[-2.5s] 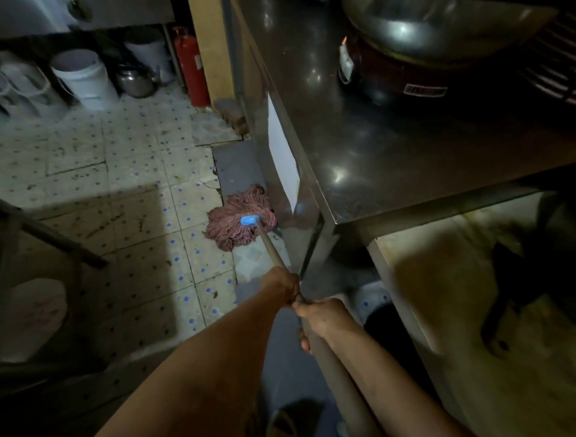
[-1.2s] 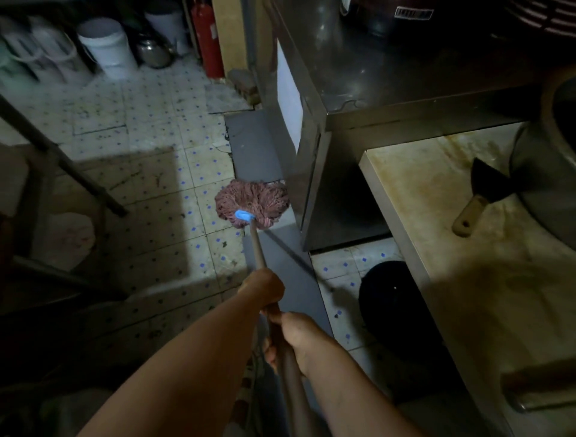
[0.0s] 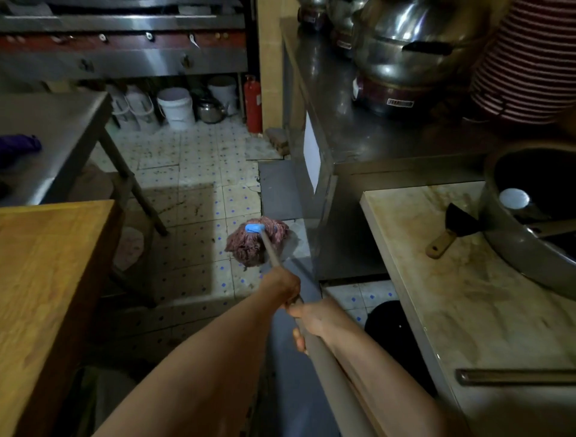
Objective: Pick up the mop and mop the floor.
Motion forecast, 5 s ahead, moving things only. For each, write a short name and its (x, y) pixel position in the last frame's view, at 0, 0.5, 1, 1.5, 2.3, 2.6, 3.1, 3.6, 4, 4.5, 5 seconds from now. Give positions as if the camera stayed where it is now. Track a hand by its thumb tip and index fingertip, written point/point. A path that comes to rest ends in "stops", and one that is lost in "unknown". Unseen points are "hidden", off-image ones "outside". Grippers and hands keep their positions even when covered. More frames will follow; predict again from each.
string mop with wooden handle: (263, 235) (296, 267) (287, 227) (283, 201) (279, 257) (271, 257) (247, 203) (252, 168) (267, 164) (277, 161) (268, 133)
left hand: (294, 280)/(287, 279) (316, 314)/(315, 316) (301, 268)/(300, 271) (296, 235)/(294, 239) (297, 297)/(297, 307) (288, 299)/(292, 306) (263, 237)/(260, 243) (267, 199)/(264, 206) (281, 196)/(277, 203) (290, 193)/(286, 199) (280, 162)/(277, 168)
right hand: (284, 308)/(290, 318) (317, 327)/(316, 338) (297, 275)/(298, 282) (290, 239)/(289, 247) (291, 319)/(294, 326) (284, 313)/(288, 319) (258, 250)/(261, 254) (256, 202)/(261, 209) (271, 193)/(274, 196) (283, 190)/(284, 193) (272, 160)/(273, 159)

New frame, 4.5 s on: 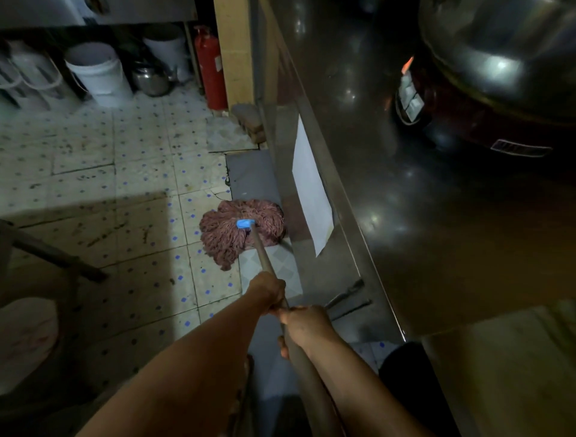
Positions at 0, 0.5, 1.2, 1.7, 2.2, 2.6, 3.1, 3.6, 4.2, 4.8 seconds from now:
string mop with wooden handle: (254, 232) (235, 158) (229, 130) (241, 179) (255, 249) (235, 197) (202, 139) (184, 149) (165, 231) (152, 163)
left hand: (282, 283)/(274, 287) (258, 206)/(254, 212) (247, 167)/(244, 171) (263, 228)/(258, 231) (287, 314)/(278, 312) (256, 251)/(251, 254) (223, 180)/(217, 184) (209, 196)/(204, 201) (205, 293)/(200, 296) (179, 211)/(172, 216)
right hand: (271, 310)/(274, 319) (246, 219)/(246, 223) (237, 172)/(239, 179) (252, 251)/(254, 260) (274, 347)/(276, 368) (249, 273)/(248, 281) (213, 187)/(212, 194) (196, 207)/(199, 216) (185, 314)/(194, 329) (161, 223)/(172, 234)

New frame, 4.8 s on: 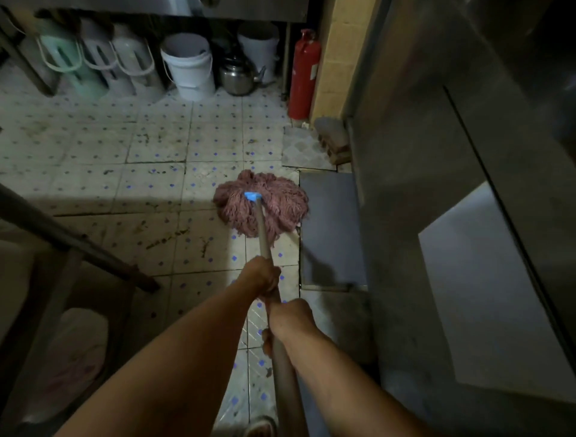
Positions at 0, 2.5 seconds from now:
string mop with wooden handle: (258, 205) (179, 211)
left hand: (276, 269)/(264, 270) (210, 263)/(206, 266)
right hand: (264, 297)/(273, 310) (199, 302)/(211, 300)

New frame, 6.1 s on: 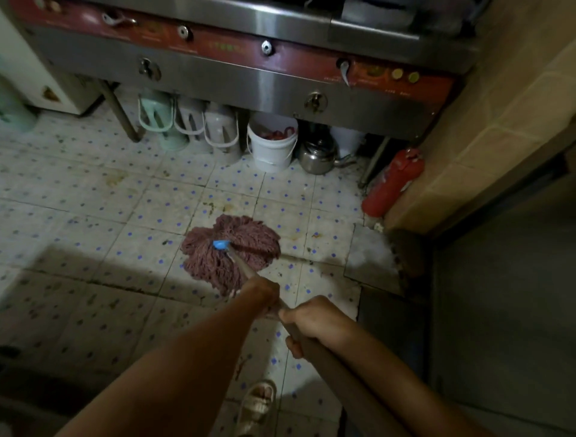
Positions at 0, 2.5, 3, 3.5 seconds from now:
string mop with wooden handle: (230, 252) (388, 311) (268, 250) (218, 224)
left hand: (275, 287)/(271, 290) (400, 376)/(385, 367) (279, 306)/(269, 306) (240, 277)/(231, 280)
right hand: (280, 315)/(287, 327) (414, 426)/outside (275, 348)/(272, 361) (240, 302)/(238, 316)

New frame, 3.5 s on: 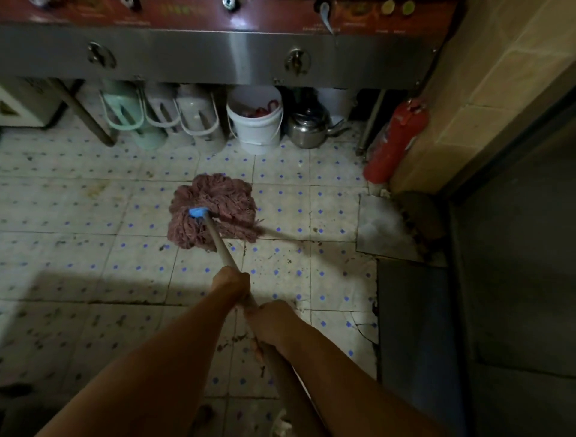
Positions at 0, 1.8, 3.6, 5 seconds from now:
string mop with wooden handle: (207, 220) outside outside (416, 244)
left hand: (244, 276)/(235, 281) outside outside (428, 310)/(408, 307)
right hand: (247, 307)/(249, 325) outside outside (451, 358)/(445, 361)

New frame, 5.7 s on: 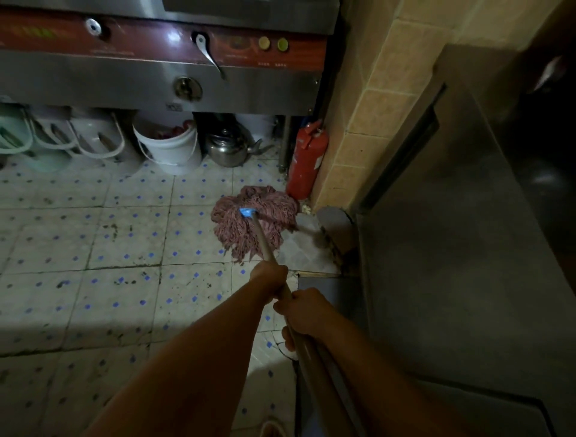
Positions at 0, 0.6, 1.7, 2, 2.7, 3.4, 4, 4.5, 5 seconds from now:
string mop with wooden handle: (253, 221) (108, 208) outside outside outside outside outside (30, 138) (27, 128)
left hand: (284, 268)/(273, 271) (152, 260)/(150, 268) (26, 224)/(28, 235) (73, 216)/(73, 227) (85, 179)/(89, 191) outside outside (113, 165)/(117, 175) (107, 153)/(110, 166)
right hand: (276, 306)/(276, 307) (117, 300)/(135, 297) (4, 240)/(8, 243) (62, 218)/(55, 222) (80, 188)/(82, 187) outside outside (123, 157)/(124, 165) (105, 143)/(108, 151)

